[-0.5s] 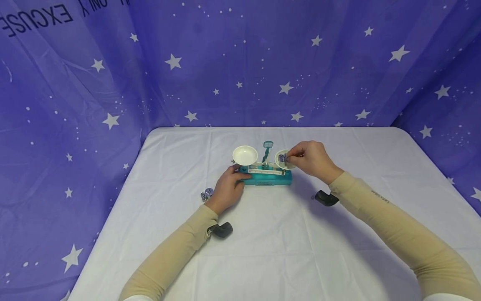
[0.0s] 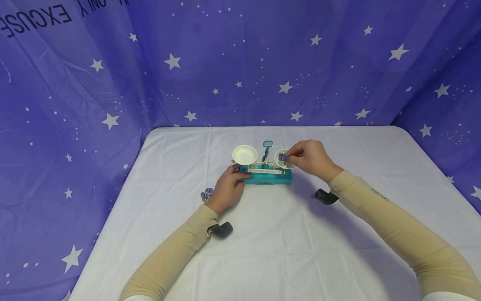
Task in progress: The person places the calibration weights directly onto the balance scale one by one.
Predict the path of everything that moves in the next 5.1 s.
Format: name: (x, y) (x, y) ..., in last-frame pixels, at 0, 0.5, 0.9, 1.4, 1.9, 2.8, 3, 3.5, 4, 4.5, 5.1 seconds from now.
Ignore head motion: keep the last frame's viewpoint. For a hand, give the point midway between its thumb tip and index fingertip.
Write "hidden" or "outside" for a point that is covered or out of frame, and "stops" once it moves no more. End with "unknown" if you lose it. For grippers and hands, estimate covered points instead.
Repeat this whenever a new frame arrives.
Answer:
tiny metal calibration weight: (313, 196) (313, 196) (313, 196) (313, 196) (313, 196) (313, 196) (313, 195) (312, 196) (312, 194) (313, 187) (310, 176)
right hand: (287, 158) (288, 158) (297, 154) (317, 167) (317, 186) (315, 193) (314, 195) (313, 197) (314, 194) (315, 187) (310, 175)

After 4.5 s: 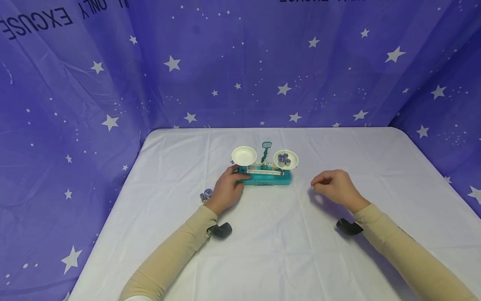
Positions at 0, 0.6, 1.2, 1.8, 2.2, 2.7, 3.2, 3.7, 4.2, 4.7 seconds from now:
tiny metal calibration weight: (312, 187) (308, 177) (298, 161) (290, 157) stops
right hand: (314, 187) (309, 176) (299, 159) (291, 156) (290, 157) (290, 157) (290, 157) (291, 157) (300, 156) (308, 164)

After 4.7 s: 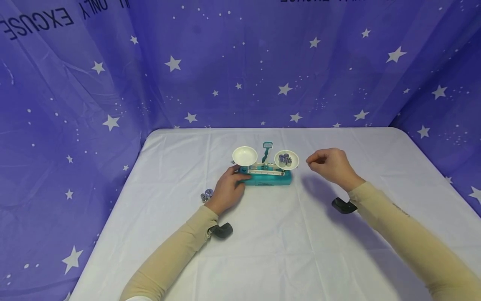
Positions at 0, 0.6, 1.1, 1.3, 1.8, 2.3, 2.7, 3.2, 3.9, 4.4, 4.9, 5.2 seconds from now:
right hand: (309, 165) (300, 172) (291, 180) (289, 182) (284, 185) stops

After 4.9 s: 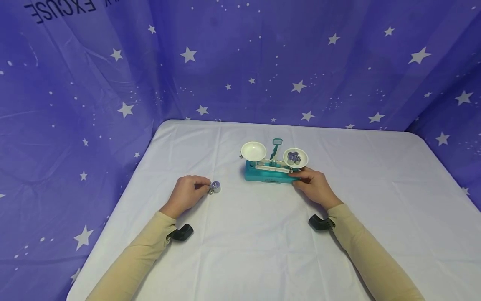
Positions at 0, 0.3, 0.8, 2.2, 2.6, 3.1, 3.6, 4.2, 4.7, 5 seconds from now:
small metal calibration weight: (210, 187) (210, 187) (208, 185) (206, 181) (210, 170) (223, 153) (241, 145) (255, 146) (260, 149) (260, 150)
left hand: (207, 186) (208, 187) (204, 185) (203, 180) (208, 168) (221, 152) (240, 142) (254, 144) (259, 147) (260, 147)

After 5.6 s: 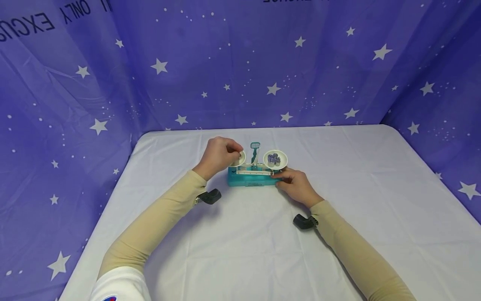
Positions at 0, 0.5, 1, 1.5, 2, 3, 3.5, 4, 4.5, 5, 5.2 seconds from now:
left hand: (239, 153) (231, 151) (201, 156) (184, 178) (184, 193) (192, 202) (192, 202) (188, 201) (186, 201) (187, 195) (188, 192)

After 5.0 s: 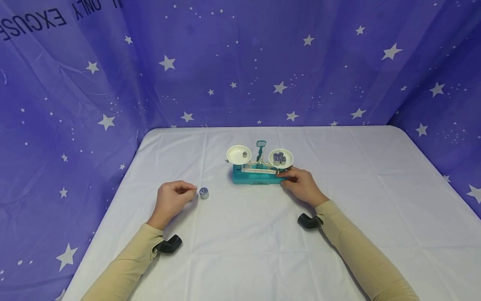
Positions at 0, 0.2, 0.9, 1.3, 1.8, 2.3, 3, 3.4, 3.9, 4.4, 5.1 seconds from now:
small metal calibration weight: (196, 192) (196, 190) (216, 167) (230, 155) (241, 150) stops
left hand: (192, 191) (193, 189) (213, 166) (226, 154) (238, 148) (239, 147) (240, 148) (240, 148) (228, 146) (205, 169) (196, 185)

